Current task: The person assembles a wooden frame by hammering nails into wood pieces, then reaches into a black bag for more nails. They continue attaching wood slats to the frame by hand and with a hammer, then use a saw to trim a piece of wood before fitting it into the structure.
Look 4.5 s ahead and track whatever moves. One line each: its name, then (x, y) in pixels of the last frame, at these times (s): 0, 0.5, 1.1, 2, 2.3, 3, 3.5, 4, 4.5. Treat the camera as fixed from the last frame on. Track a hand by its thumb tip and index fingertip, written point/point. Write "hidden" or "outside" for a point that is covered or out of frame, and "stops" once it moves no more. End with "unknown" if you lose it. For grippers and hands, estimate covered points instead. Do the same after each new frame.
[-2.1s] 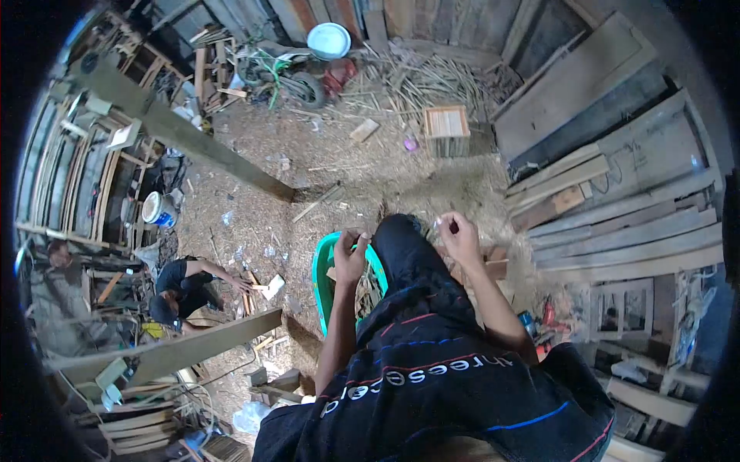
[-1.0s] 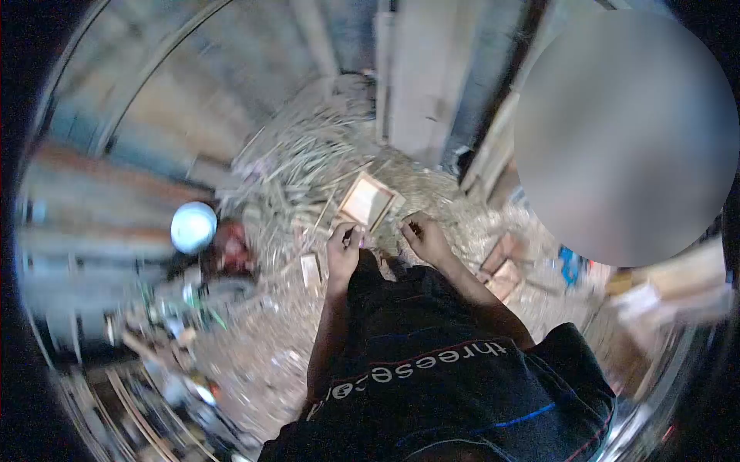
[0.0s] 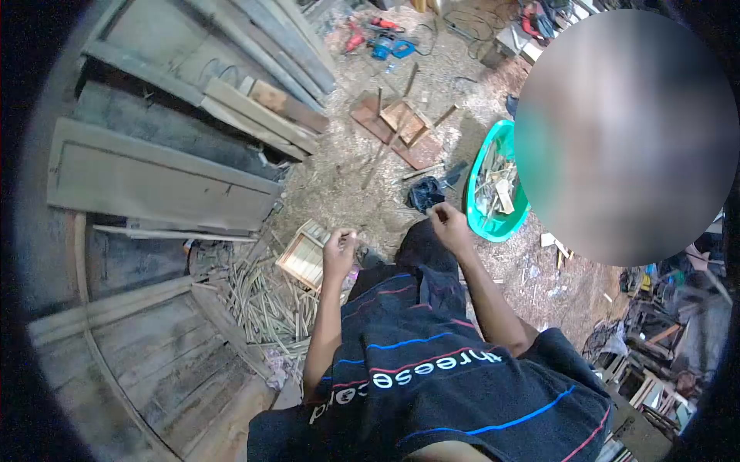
four-legged wooden frame: (406, 119) (406, 119) (406, 119) (406, 119) (406, 119) (414, 136) (414, 136) (411, 133) (407, 133)
long thin wooden slat: (384, 152) (384, 152) (384, 152) (390, 153) (385, 154) (364, 138) (379, 132) (387, 135) (388, 139)
left hand: (352, 235)/(353, 233) (401, 183)/(400, 183) (415, 190)/(417, 187) (388, 162)/(387, 163) (385, 158)/(384, 165) (369, 142)/(370, 149) (380, 140)/(383, 146) (384, 141)/(386, 145) (387, 145)/(387, 149)
right hand: (431, 213)/(435, 212) (439, 186)/(440, 186) (428, 198)/(428, 198) (408, 180)/(412, 179) (410, 166)/(414, 163) (413, 132)/(410, 140) stops

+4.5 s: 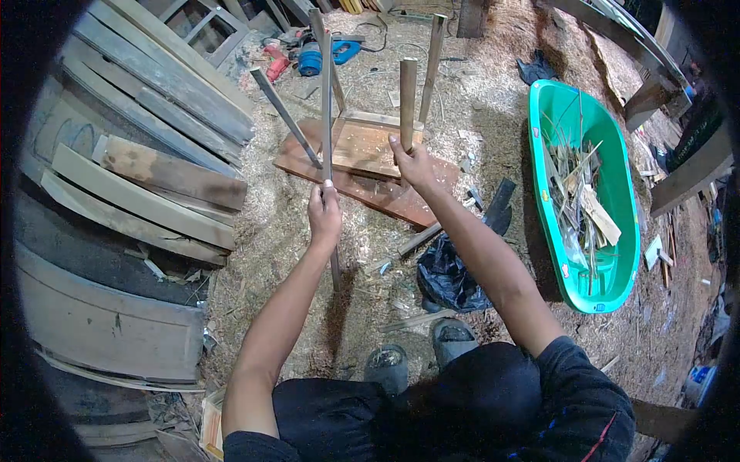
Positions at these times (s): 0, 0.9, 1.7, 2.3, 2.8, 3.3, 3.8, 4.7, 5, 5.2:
four-legged wooden frame: (368, 136) (365, 139) (355, 138) (371, 132) (369, 148) (320, 198) (313, 242) (327, 243) (338, 236) (342, 236)
long thin wooden slat: (327, 167) (342, 174) (441, 133) (466, 209) (460, 214) (466, 213) stops
left hand: (329, 182)/(333, 195) (341, 189)/(343, 194) (355, 192)/(354, 187) (389, 182)/(389, 163) (374, 188)/(380, 169) (324, 200)/(321, 191) (337, 274)/(327, 256) (328, 177)/(357, 190) (337, 180)/(355, 191) (346, 190)/(360, 202)
right hand: (389, 139)/(398, 161) (386, 140)/(404, 128) (438, 142)/(427, 140) (458, 192)/(469, 184) (455, 207)/(464, 193) (460, 204)/(473, 188) (418, 222)/(420, 213) (411, 244)/(425, 247) (425, 240)/(430, 236) (436, 226)/(439, 218)

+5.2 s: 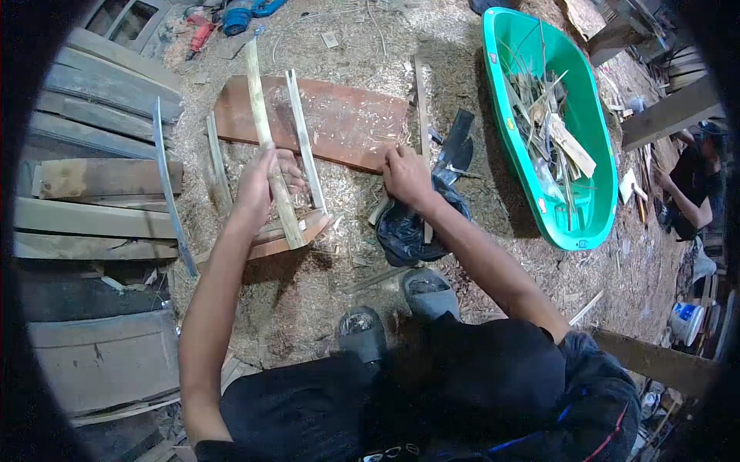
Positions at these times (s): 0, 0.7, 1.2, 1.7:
four-legged wooden frame: (254, 203) (238, 216) (234, 221) (199, 272)
left hand: (273, 143)/(292, 155) (267, 147)/(291, 155) (304, 242)/(282, 224) (301, 266)/(269, 249)
right hand: (388, 168)/(390, 159) (437, 148)/(454, 144) (444, 149)/(457, 141) (402, 132)/(418, 112)

